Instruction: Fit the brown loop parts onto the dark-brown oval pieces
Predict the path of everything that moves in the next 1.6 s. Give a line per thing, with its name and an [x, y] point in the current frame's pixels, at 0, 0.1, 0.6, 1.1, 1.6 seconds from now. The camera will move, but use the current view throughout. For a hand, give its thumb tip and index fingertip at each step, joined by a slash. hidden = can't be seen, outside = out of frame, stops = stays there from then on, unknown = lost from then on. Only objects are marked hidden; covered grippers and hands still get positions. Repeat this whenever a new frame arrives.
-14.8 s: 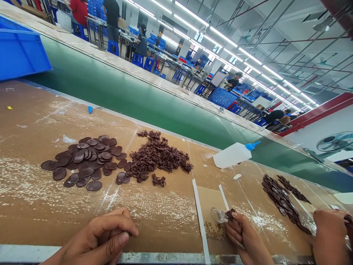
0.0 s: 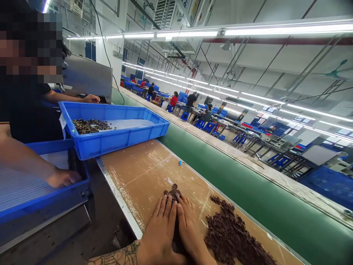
pile of dark-brown oval pieces: [175, 206] [174, 206] [168, 215] [177, 222] [177, 225]
left hand: [180, 248]/[178, 201] [172, 233]/[174, 203] [173, 249]/[173, 202] [175, 241]/[174, 203] [172, 240]/[180, 213]
right hand: [178, 205]/[177, 198] [176, 205]/[178, 196] [172, 212]/[172, 192] outside [259, 240]/[259, 238]

